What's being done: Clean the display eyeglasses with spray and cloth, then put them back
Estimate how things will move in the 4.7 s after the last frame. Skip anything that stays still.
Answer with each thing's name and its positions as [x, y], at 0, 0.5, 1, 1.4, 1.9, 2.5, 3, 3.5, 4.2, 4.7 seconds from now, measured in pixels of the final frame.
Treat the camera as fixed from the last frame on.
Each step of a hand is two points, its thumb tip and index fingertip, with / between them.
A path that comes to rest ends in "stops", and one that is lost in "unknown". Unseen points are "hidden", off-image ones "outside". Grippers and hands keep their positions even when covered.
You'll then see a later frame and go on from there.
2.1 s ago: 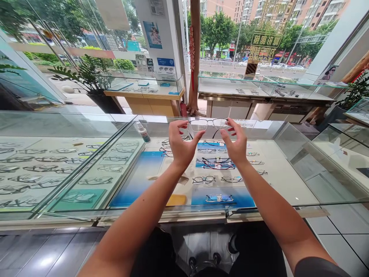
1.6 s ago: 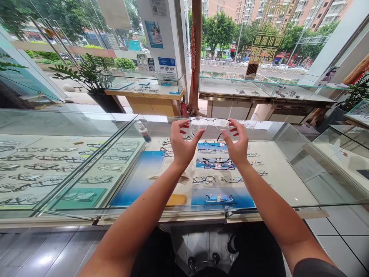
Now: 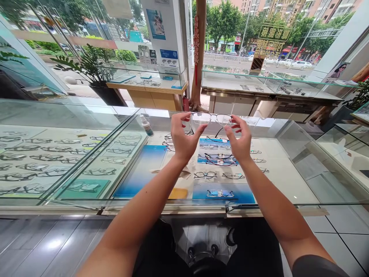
thin-rimmed eyeglasses with dark temples: [212, 120] [213, 120] [216, 119] [212, 119] [212, 118] [211, 119] [212, 122] [212, 123] [215, 131] [218, 130]
left hand: [207, 125]/[191, 115] [207, 125]/[193, 113] [207, 126]/[198, 117] [207, 125]/[191, 114] [206, 126]/[191, 113] [206, 126]/[190, 113] [207, 127]/[193, 113] [207, 127]/[195, 112] [213, 137]/[209, 118] [211, 131]/[211, 132]
right hand: [226, 127]/[230, 117] [226, 127]/[231, 116] [227, 127]/[234, 114] [225, 127]/[230, 114] [225, 128]/[230, 113] [232, 122]/[229, 117] [233, 121]/[232, 121] [233, 123]/[230, 120] [218, 135]/[218, 138] [218, 131]/[217, 132]

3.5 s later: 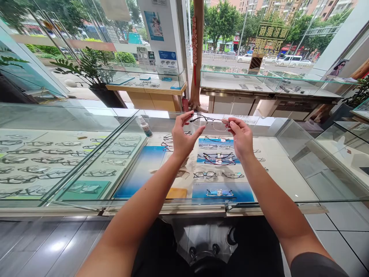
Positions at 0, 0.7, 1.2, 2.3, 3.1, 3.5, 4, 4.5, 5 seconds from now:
thin-rimmed eyeglasses with dark temples: [209, 123] [213, 131] [215, 129] [222, 137] [223, 130] [215, 125] [214, 133] stops
left hand: [205, 127]/[192, 113] [211, 137]/[206, 118] [208, 131]/[209, 132] [215, 142]/[214, 145] [216, 135]/[216, 137] [212, 129]/[208, 131] [215, 136]/[211, 137] stops
right hand: [230, 122]/[227, 120] [215, 134]/[215, 137] [216, 131]/[215, 132] [235, 120]/[237, 121] [236, 124]/[235, 121] [228, 127]/[230, 123] [214, 136]/[219, 133] stops

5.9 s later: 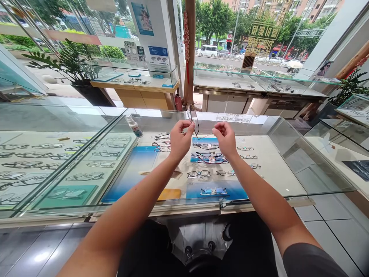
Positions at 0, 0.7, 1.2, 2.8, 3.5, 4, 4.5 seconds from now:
thin-rimmed eyeglasses with dark temples: [195, 123] [207, 120] [209, 124] [218, 121] [215, 122] [205, 128] [208, 126]
small spray bottle: [134, 126] [134, 126] [134, 126] [134, 112] [179, 128] [189, 134] [188, 133]
left hand: [195, 124]/[193, 127] [202, 131]/[200, 133] [206, 134]/[203, 136] [144, 110]/[142, 112] [160, 104]/[183, 131] [195, 120]/[195, 136] [194, 119]/[192, 134]
right hand: [213, 130]/[215, 129] [217, 127]/[215, 116] [201, 139]/[200, 138] [214, 128]/[207, 130] [211, 128]/[206, 133] [204, 133]/[201, 141] [206, 131]/[203, 138]

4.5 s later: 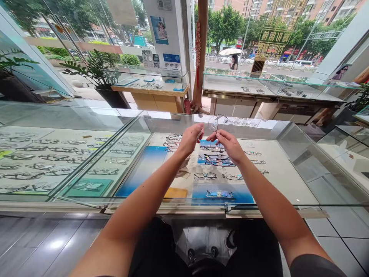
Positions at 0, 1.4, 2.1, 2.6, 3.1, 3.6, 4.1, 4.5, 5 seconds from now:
thin-rimmed eyeglasses with dark temples: [217, 129] [228, 125] [227, 125] [226, 125] [227, 124] [226, 124] [226, 123] [221, 128] [226, 125]
small spray bottle: [198, 135] [139, 124] [142, 126] [145, 128] stops
beige cleaning cloth: [182, 168] [182, 168] [182, 168] [177, 166] [188, 156] [198, 139] [203, 139] [205, 145] [209, 148]
left hand: [204, 122]/[201, 136] [152, 125]/[139, 126] [148, 123]/[132, 117] [193, 162]/[182, 156] [191, 149]/[186, 146] [190, 127]/[187, 123] [197, 134]/[200, 116] [204, 138]/[205, 121] [209, 149]/[207, 147]
right hand: [215, 134]/[211, 140] [225, 125]/[221, 130] [225, 126]/[220, 131] [225, 126]/[220, 131] [225, 125]/[221, 131] [225, 125]/[221, 131] [224, 127]/[218, 134] [220, 132]/[213, 137] [226, 126]/[220, 131]

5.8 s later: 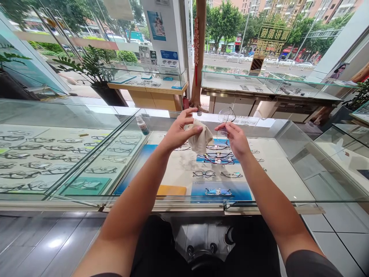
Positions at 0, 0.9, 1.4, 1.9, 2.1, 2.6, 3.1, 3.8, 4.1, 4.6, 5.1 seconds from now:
thin-rimmed eyeglasses with dark temples: [226, 123] [215, 128] [215, 128] [214, 129] [214, 130] [212, 129] [211, 129] [209, 128] [207, 128] stops
beige cleaning cloth: [199, 137] [205, 129] [206, 128] [207, 126] [206, 130] [206, 133] [209, 132] [207, 129] stops
left hand: [205, 128]/[200, 132] [206, 126]/[202, 132] [208, 131]/[209, 136] [207, 133]/[205, 138] [208, 134]/[204, 131] [207, 123]/[205, 132] [211, 125]/[207, 134] [211, 127]/[205, 135] [204, 119]/[208, 130] [213, 134]/[209, 130] [202, 117]/[207, 126]
right hand: [224, 123]/[220, 129] [213, 131]/[209, 138] [212, 132]/[209, 139] [210, 135]/[208, 142] [210, 135]/[208, 142] [209, 136]/[207, 144] [209, 138]/[206, 146] [209, 137]/[204, 145] [208, 137]/[203, 145] [210, 139]/[206, 143] [209, 138]/[205, 143]

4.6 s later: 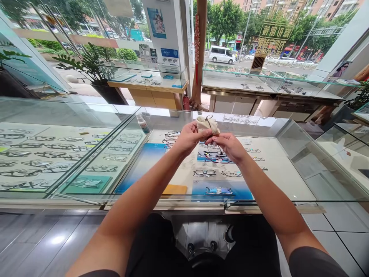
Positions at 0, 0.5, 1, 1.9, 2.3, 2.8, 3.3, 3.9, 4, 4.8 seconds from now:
thin-rimmed eyeglasses with dark temples: [209, 128] [208, 129] [224, 122] [219, 126] [219, 124] [214, 133] [216, 132] [234, 119] [232, 120] [242, 115]
beige cleaning cloth: [208, 126] [208, 128] [218, 137] [213, 139] [215, 138] [213, 137] [212, 136] [209, 130] [211, 131] [188, 148]
left hand: [214, 133]/[210, 128] [204, 115]/[208, 125] [213, 124]/[218, 135] [222, 136]/[219, 137] [225, 144]/[221, 136] [217, 127]/[217, 133] [223, 131]/[221, 130] [208, 118]/[213, 125] [211, 122]/[217, 127] [197, 147]/[197, 144]
right hand: [211, 138]/[207, 142] [210, 137]/[206, 142] [225, 123]/[218, 126] [218, 127]/[210, 130] [220, 125]/[213, 128] [217, 128]/[209, 126] [218, 127]/[214, 131] [229, 121]/[227, 124] [223, 124]/[224, 127] [234, 121]/[232, 125]

